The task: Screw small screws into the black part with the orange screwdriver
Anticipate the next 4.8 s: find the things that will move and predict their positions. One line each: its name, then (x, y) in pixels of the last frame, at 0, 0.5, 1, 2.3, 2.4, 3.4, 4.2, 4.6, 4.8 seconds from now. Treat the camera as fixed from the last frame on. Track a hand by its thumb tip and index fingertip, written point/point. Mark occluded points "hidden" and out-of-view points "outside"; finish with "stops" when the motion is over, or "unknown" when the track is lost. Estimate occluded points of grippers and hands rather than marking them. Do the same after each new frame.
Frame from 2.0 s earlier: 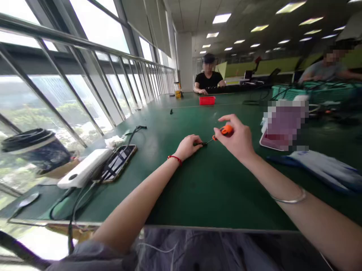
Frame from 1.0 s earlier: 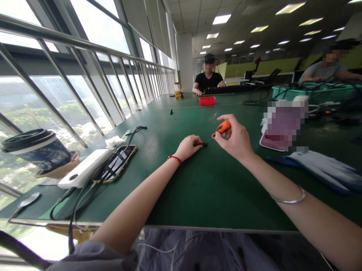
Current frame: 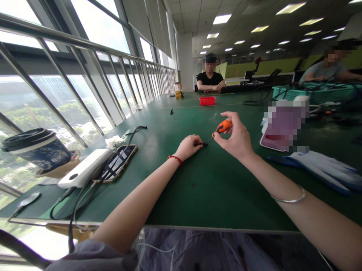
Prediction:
right hand: (214, 133)/(221, 117) (217, 131)/(219, 125) (215, 130)/(218, 130) (213, 130)/(216, 129) (213, 131)/(217, 125) (215, 131)/(222, 118) (214, 132)/(221, 119) (214, 132)/(219, 122) (211, 130)/(217, 127)

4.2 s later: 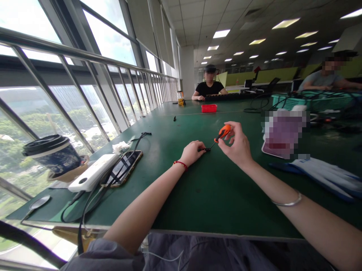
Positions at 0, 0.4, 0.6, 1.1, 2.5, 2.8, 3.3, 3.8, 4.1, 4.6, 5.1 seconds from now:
orange and black screwdriver: (222, 135) (223, 136) (227, 142) (226, 142) (221, 145) (218, 142) (218, 146) (214, 153) (218, 142) (222, 141) (222, 141)
right hand: (218, 139)/(224, 126) (218, 139)/(222, 130) (216, 137)/(221, 134) (217, 138)/(221, 140) (211, 143)/(215, 140) (212, 144)/(217, 132) (213, 144)/(215, 133) (210, 158)/(213, 151) (214, 144)/(217, 143) (216, 141)/(220, 143) (216, 141)/(220, 143)

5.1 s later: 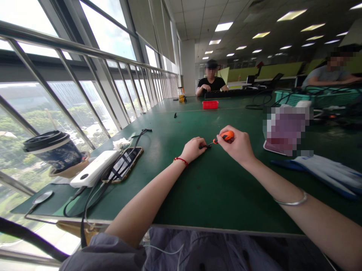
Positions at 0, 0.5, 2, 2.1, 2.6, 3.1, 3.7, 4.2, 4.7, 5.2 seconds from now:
right hand: (217, 137)/(221, 139) (216, 137)/(219, 139) (214, 140)/(216, 137) (214, 140)/(217, 131) (213, 141)/(215, 137) (212, 142)/(214, 135) (214, 141)/(216, 129) (213, 141)/(217, 127) (211, 142)/(218, 124) (212, 141)/(220, 124)

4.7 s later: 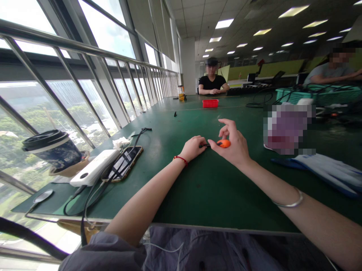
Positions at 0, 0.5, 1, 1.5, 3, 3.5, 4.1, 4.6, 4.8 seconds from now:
right hand: (210, 141)/(217, 123) (211, 140)/(219, 122) (211, 140)/(212, 141) (212, 147)/(213, 144) stops

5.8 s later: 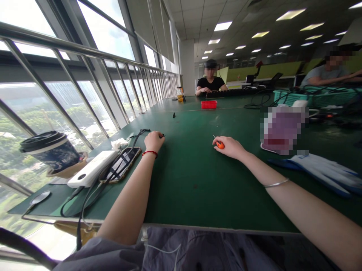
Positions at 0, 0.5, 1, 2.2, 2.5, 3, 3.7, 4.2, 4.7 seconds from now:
small black part: (162, 135) (155, 141) stops
left hand: (163, 138)/(163, 138) (153, 137)/(154, 136) (156, 139)/(156, 138) stops

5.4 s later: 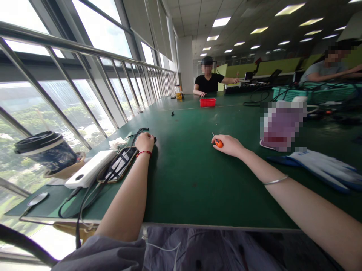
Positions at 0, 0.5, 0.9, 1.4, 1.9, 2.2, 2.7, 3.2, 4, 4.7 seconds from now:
orange and black screwdriver: (218, 142) (217, 141) (228, 126) (229, 128) (228, 128) (228, 127) (228, 130) (228, 129) (227, 131) (224, 131)
small black part: (155, 139) (172, 139) (212, 149) (212, 149) (211, 149) (209, 148) (208, 147) stops
left hand: (152, 137)/(151, 138) (172, 138)/(172, 139) (211, 145)/(210, 148) (209, 150)/(213, 151) (207, 151)/(211, 151) (212, 151)/(210, 149) (209, 150)/(208, 150) (208, 150)/(208, 149) (207, 149)/(208, 148) (204, 148)/(207, 147)
right hand: (215, 146)/(212, 144) (214, 144)/(212, 143) (221, 128)/(226, 129) (221, 125)/(230, 130) (221, 126)/(229, 131) (222, 127)/(228, 130) (220, 125)/(226, 132) (220, 126)/(230, 125) (224, 125)/(229, 127) (222, 132)/(223, 124)

